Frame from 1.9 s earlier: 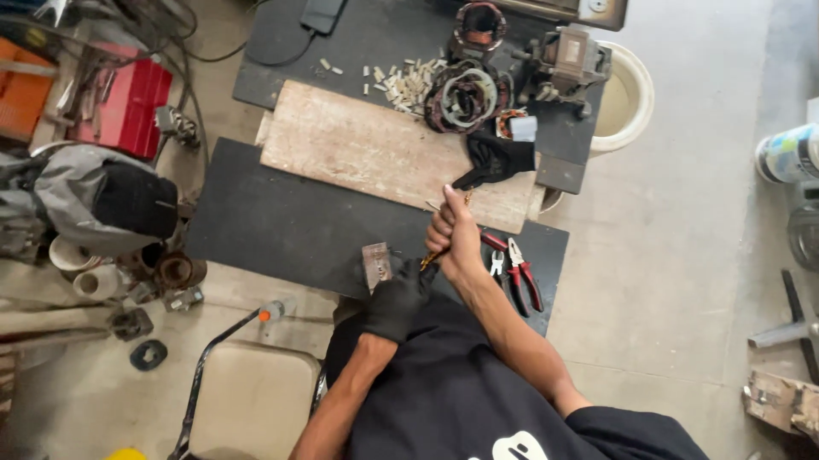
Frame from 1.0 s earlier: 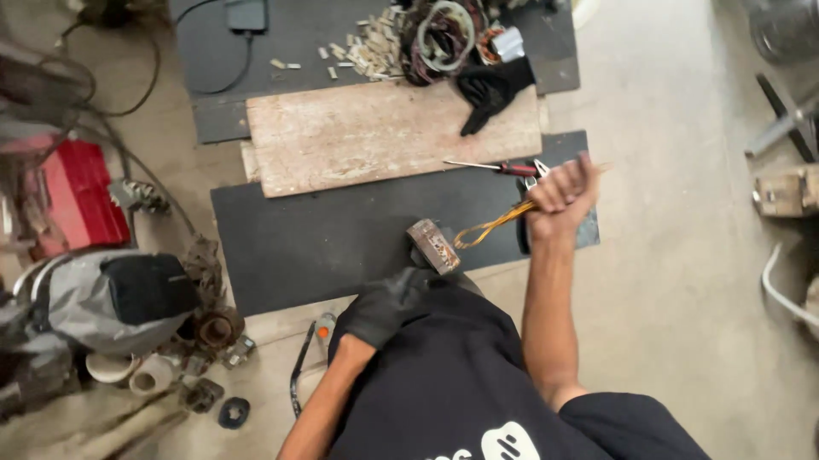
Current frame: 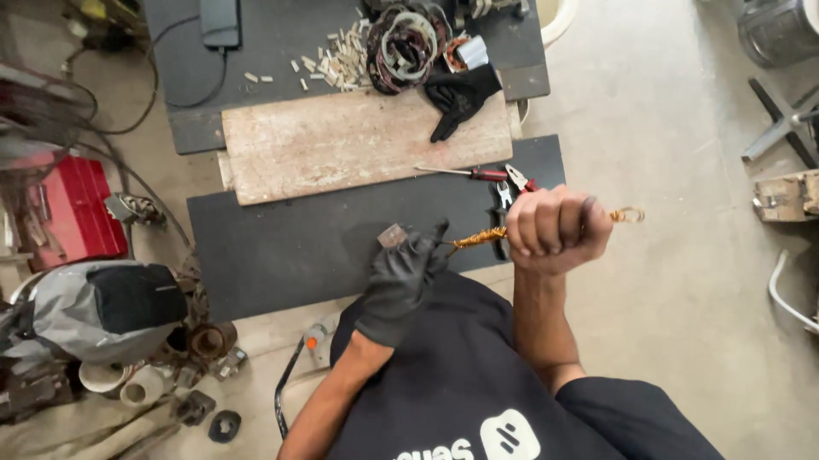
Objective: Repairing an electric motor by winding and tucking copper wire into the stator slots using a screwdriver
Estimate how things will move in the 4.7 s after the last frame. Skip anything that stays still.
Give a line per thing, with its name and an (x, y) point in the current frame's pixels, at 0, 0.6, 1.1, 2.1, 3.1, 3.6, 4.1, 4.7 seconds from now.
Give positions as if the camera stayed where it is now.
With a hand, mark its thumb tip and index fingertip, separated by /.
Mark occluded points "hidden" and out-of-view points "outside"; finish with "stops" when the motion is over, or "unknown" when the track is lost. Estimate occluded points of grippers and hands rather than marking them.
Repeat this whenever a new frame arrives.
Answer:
metal motor stator with copper winding: (395, 243) (395, 243) (395, 243) (395, 243) (397, 249) (387, 241) (382, 253) (383, 248)
twisted copper wire bundle: (525, 229) (517, 185) (517, 181) (453, 217) stops
left hand: (410, 262)/(402, 230) (396, 240)/(393, 224) (420, 245)/(419, 235) (369, 251)/(375, 258) (384, 251)/(379, 261) (358, 244)/(359, 253) (372, 248)/(359, 256) (404, 233)/(406, 250)
right hand: (595, 199)/(572, 243) (553, 137)/(554, 141) (541, 151)/(552, 131) (447, 230)/(454, 206) (414, 239)/(415, 242) (392, 255)/(397, 254) (407, 238)/(406, 233) (432, 220)/(429, 227)

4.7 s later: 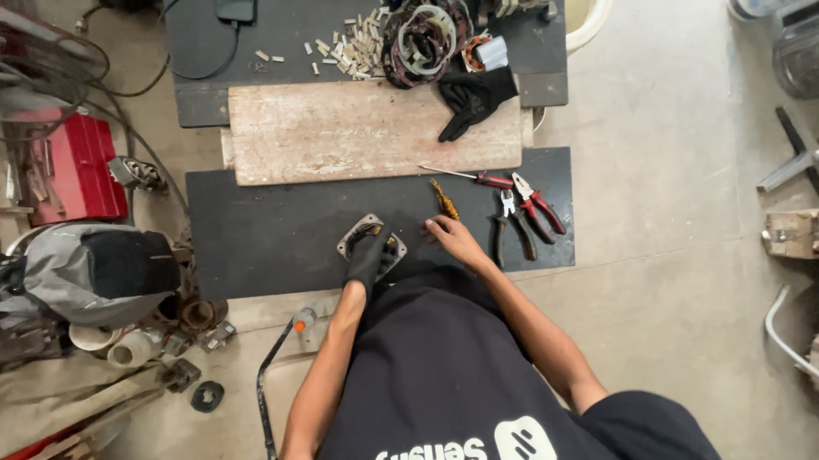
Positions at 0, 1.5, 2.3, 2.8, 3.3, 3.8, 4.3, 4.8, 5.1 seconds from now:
metal motor stator with copper winding: (371, 247) (365, 256) (393, 248) stops
left hand: (396, 232)/(397, 250) (360, 245)/(353, 248) (356, 217)/(383, 228) (363, 235)/(361, 235) (354, 250)/(351, 258) (345, 235)/(344, 237) (357, 225)/(358, 224) (354, 223)/(353, 226) (350, 232)/(352, 230)
right hand: (426, 222)/(423, 228) (451, 224)/(446, 227) (413, 239)/(410, 239) (415, 234)/(413, 232) (424, 231)/(419, 231) (426, 236)/(423, 235) (413, 237)/(413, 233) (414, 239)/(414, 234) (413, 230)/(415, 227)

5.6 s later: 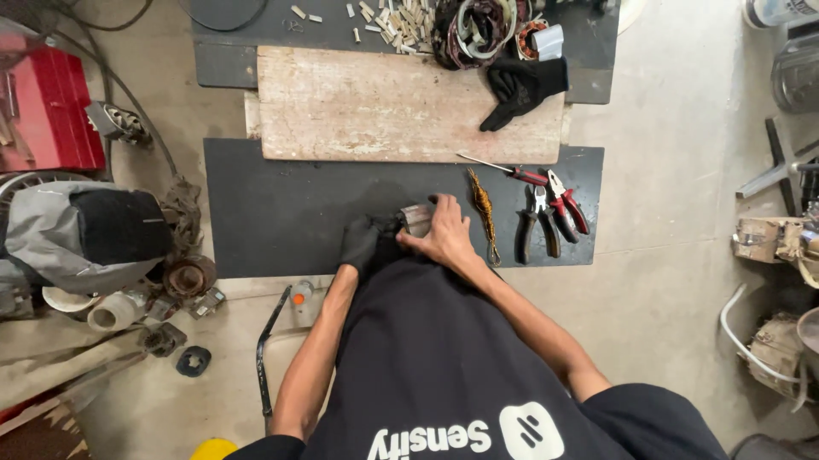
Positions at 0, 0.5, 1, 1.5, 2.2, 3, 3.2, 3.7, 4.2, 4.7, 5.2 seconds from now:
metal motor stator with copper winding: (413, 224) (439, 223) (445, 228) (449, 225) (452, 226) (441, 226) stops
black-handled cutting pliers: (539, 218) (539, 218) (539, 218) (539, 218) (539, 218) (536, 221) (546, 228) (499, 222) (451, 184) (450, 174) (449, 162)
left hand: (381, 219)/(381, 220) (403, 217)/(406, 216) (420, 220)/(414, 222) (434, 215)/(429, 207) (430, 214)/(426, 211) (398, 228)/(394, 236) (397, 231)/(394, 240) (406, 230)/(397, 234) (418, 248)/(411, 248) (405, 249)/(402, 253) (409, 246)/(405, 250)
right hand: (403, 232)/(432, 202) (434, 230)/(457, 198) (444, 231)/(456, 196) (446, 230)/(457, 196) (478, 214)/(485, 189) (531, 237)/(548, 231) (541, 233)/(547, 234) (525, 237)/(509, 219) (464, 190)/(465, 183) (444, 203)/(460, 185) (451, 196)/(460, 188)

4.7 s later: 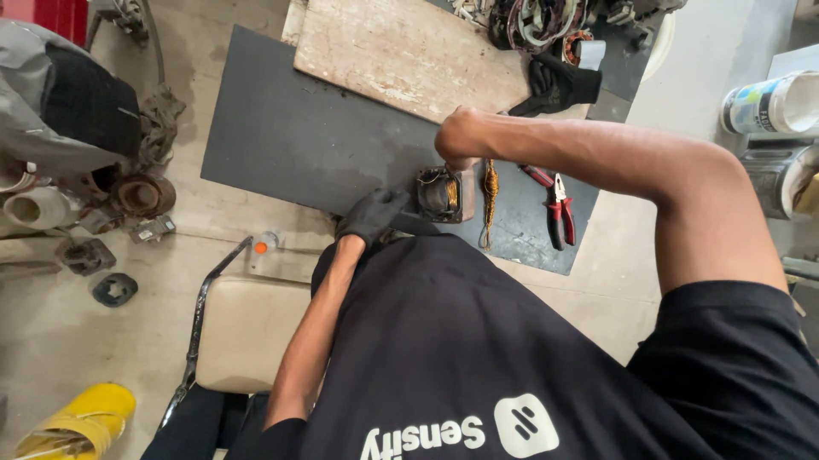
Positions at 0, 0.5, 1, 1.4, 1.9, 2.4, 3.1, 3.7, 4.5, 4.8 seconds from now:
metal motor stator with copper winding: (447, 193) (446, 195) (448, 195) (436, 193) (433, 180) (437, 181) (438, 179) (440, 180) (442, 172) (426, 178)
black-handled cutting pliers: (464, 144) (466, 132) (488, 164) (526, 202) (511, 221) (510, 216) (506, 202) (490, 196) (512, 202) (507, 206)
left hand: (411, 192)/(402, 202) (414, 193)/(404, 201) (435, 191)/(428, 198) (437, 174)/(426, 176) (447, 156)/(435, 156) (454, 147)/(448, 146) (456, 144)/(453, 146) (458, 143)/(455, 145) (459, 159)/(435, 139) (433, 169)/(414, 144)
right hand: (453, 168)/(473, 155) (462, 162)/(473, 156) (512, 177)/(505, 171) (536, 224)/(533, 221) (513, 243)/(501, 233) (515, 239)/(503, 234) (511, 222)/(502, 219) (501, 215)/(501, 210) (514, 226)/(503, 218) (507, 229)/(501, 221)

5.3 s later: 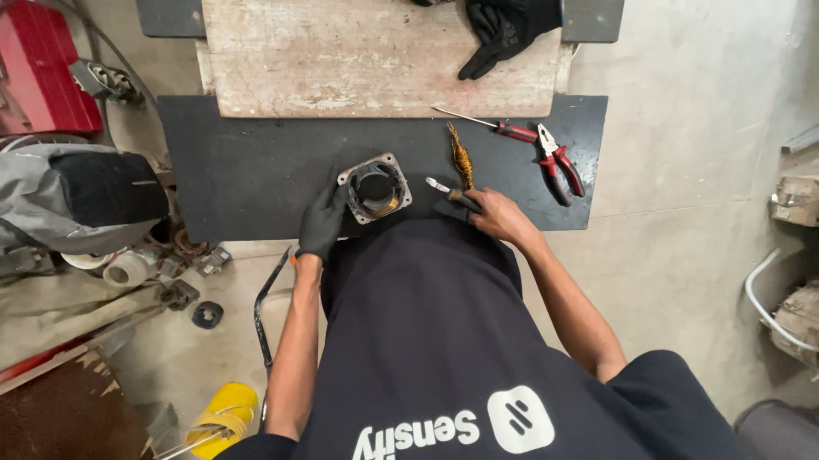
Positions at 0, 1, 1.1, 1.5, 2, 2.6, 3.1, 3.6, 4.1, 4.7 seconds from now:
black-handled cutting pliers: (459, 198) (453, 216) (452, 218) (450, 220) (450, 220) (455, 217) (469, 213) (464, 210) (446, 215) (435, 223)
left hand: (351, 184)/(345, 174) (395, 209)/(386, 198) (396, 206)/(386, 199) (399, 200)/(367, 174) (390, 202)/(366, 172) (409, 198)/(385, 162) (410, 186)/(388, 165) (407, 198)/(384, 165) (388, 188)/(366, 170) (388, 189)/(388, 188)
right hand: (472, 218)/(465, 205) (465, 239)/(456, 220) (463, 240)/(455, 221) (460, 240)/(453, 221) (461, 241)/(456, 227) (466, 239)/(459, 222) (476, 236)/(470, 217) (476, 231)/(467, 214) (459, 237)/(449, 228) (448, 244)/(433, 238)

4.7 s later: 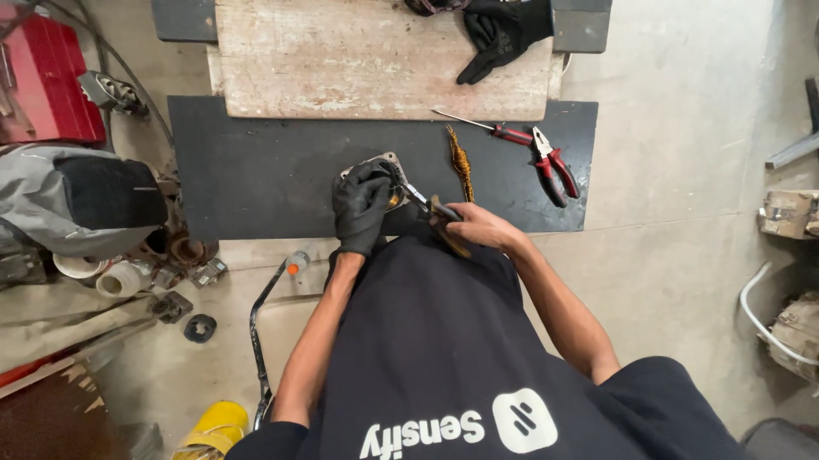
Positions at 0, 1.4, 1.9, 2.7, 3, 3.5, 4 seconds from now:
metal motor stator with copper winding: (377, 183) (377, 187) (379, 182) (378, 184) (378, 187) (329, 208) (334, 206)
black-handled cutting pliers: (438, 212) (461, 186) (508, 181) (508, 183) (503, 189) stops
left hand: (391, 183)/(391, 182) (305, 162)/(292, 150) (405, 179)/(383, 160) (396, 211)/(365, 157) (397, 206)/(371, 149) (342, 229)/(310, 176) (328, 228)/(292, 196)
right hand: (450, 235)/(435, 229) (447, 205)/(455, 217) (496, 196)/(519, 193) (490, 195)/(522, 181) (454, 180)/(463, 163) (404, 199)/(405, 191) (370, 213)/(370, 208)

